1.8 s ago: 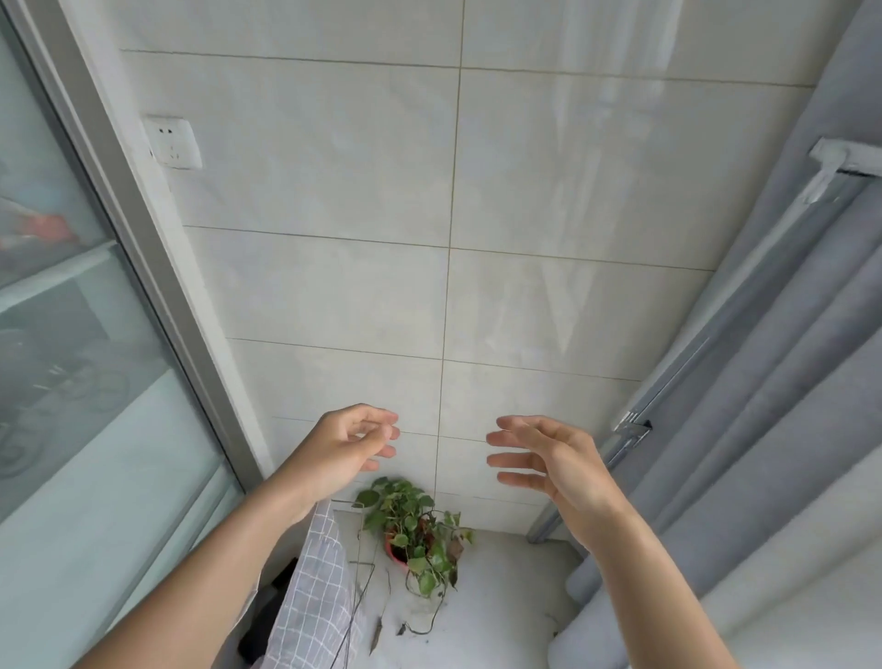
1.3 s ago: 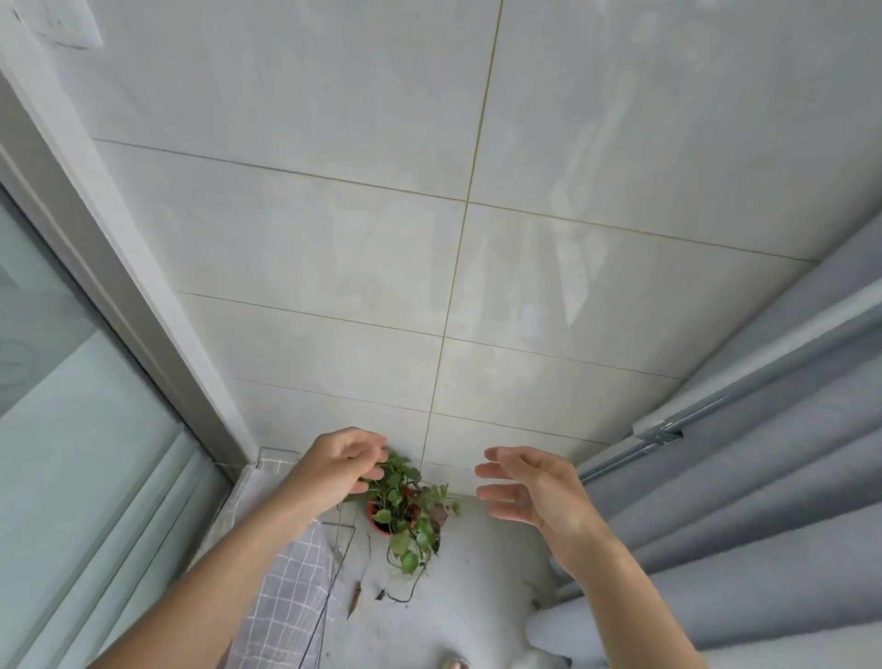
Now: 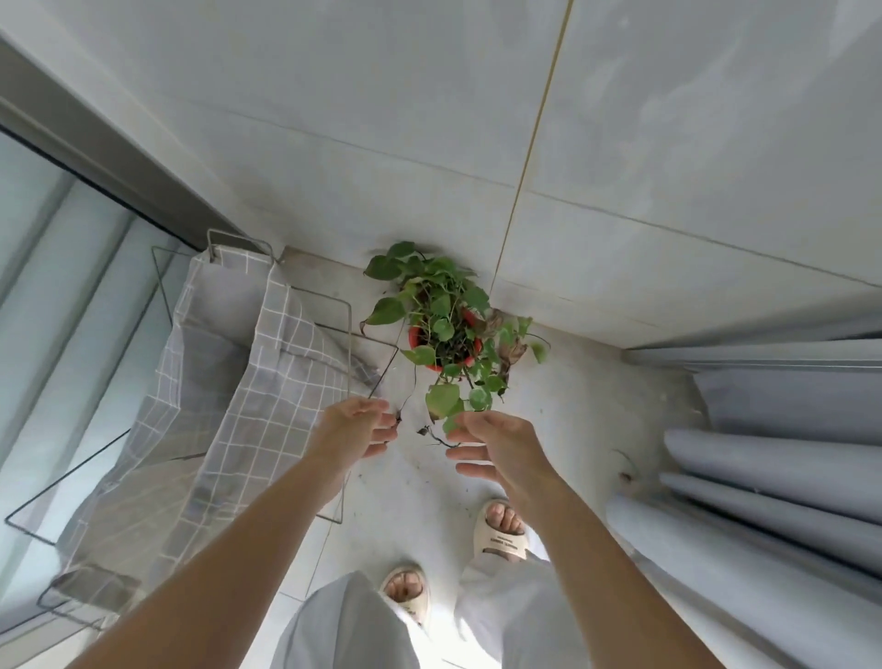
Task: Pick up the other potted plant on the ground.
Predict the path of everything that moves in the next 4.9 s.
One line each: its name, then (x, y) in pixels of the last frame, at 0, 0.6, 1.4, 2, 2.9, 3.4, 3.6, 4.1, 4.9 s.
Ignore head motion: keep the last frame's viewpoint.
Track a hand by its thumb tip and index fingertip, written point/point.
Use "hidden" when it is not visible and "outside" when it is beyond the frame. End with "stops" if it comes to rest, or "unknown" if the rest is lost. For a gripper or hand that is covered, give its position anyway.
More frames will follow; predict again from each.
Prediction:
leafy plant with withered leaves in a red pot: (446, 331) (446, 331) (451, 348) (452, 348) (455, 350) (483, 333) (500, 314) (497, 290) (495, 233)
left hand: (375, 415)/(389, 409) (400, 367)/(404, 371) (425, 364)/(430, 364) (425, 374)/(425, 362) (426, 384)/(432, 352) (423, 387)/(440, 331) (425, 355)/(433, 310) (422, 340)/(413, 280) (379, 345)/(451, 297)
right hand: (468, 419)/(455, 425) (410, 406)/(414, 395) (473, 399)/(470, 391) (472, 372)/(468, 365) (480, 371)/(479, 356) (532, 365)/(531, 379) (556, 365)/(548, 365) (534, 408)/(549, 362) (546, 355)/(525, 327)

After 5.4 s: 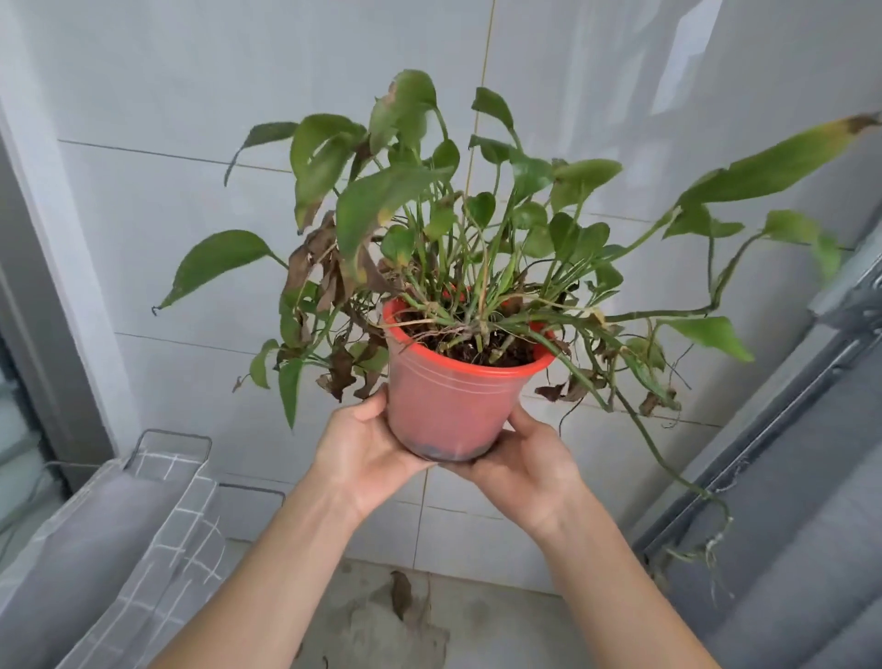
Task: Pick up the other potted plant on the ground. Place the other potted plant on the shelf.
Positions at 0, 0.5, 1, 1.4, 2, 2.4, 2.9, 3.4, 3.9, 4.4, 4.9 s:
leafy plant with withered leaves in a red pot: (466, 335) (501, 34) outside hidden hidden hidden hidden hidden hidden hidden hidden
left hand: (398, 393)/(426, 370) (438, 108)/(457, 61) outside unknown
right hand: (500, 395)/(454, 400) (550, 126)/(492, 147) outside unknown

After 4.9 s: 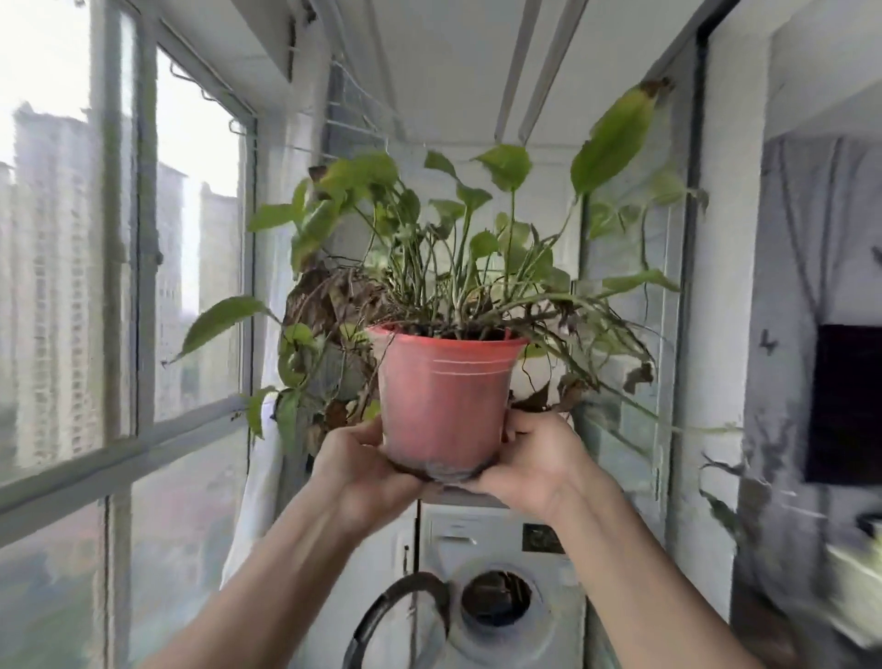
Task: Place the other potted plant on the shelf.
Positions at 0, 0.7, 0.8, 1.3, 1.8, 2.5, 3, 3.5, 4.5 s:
leafy plant with withered leaves in a red pot: (448, 338) (532, 338) (532, 340) (529, 324) (529, 340) (536, 332) (525, 327) (509, 328) (501, 309)
left hand: (399, 424)/(456, 434) (504, 386)/(531, 398) (506, 386)/(531, 398) (506, 360)/(527, 366) (515, 370)/(533, 374) (520, 355)/(532, 357) (510, 349)/(525, 348) (498, 348)/(511, 348) (491, 327)/(499, 331)
right hand: (484, 418)/(449, 407) (557, 389)/(532, 383) (556, 389)/(533, 383) (549, 363)/(532, 359) (547, 369)/(531, 367) (549, 357)/(538, 354) (537, 348)/(527, 345) (520, 347)/(512, 345) (511, 331)/(503, 326)

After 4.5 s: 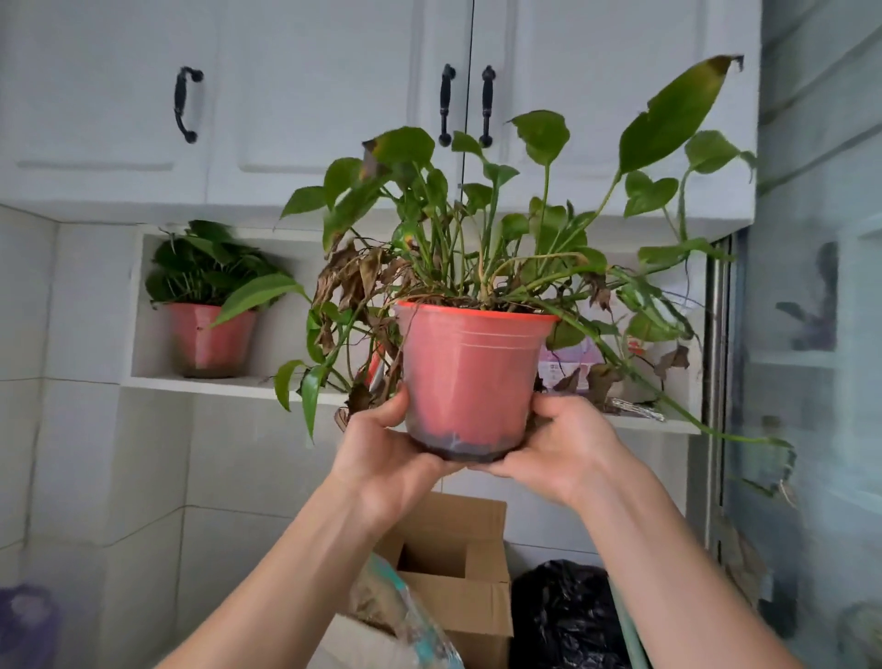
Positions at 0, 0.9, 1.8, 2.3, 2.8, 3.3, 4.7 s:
leafy plant with withered leaves in a red pot: (474, 312) (480, 285) (493, 281) (479, 311) (476, 321) (471, 321) (466, 323)
left hand: (427, 384)/(469, 398) (430, 348)/(471, 364) (464, 322)/(463, 328) (455, 346)/(444, 346) (453, 351)/(449, 354) (446, 350)/(439, 353) (465, 355)/(442, 343)
right hand: (515, 401)/(485, 380) (459, 378)/(476, 352) (474, 349)/(499, 333) (462, 372)/(488, 353) (461, 379)/(482, 364) (455, 374)/(468, 369) (471, 370)/(501, 330)

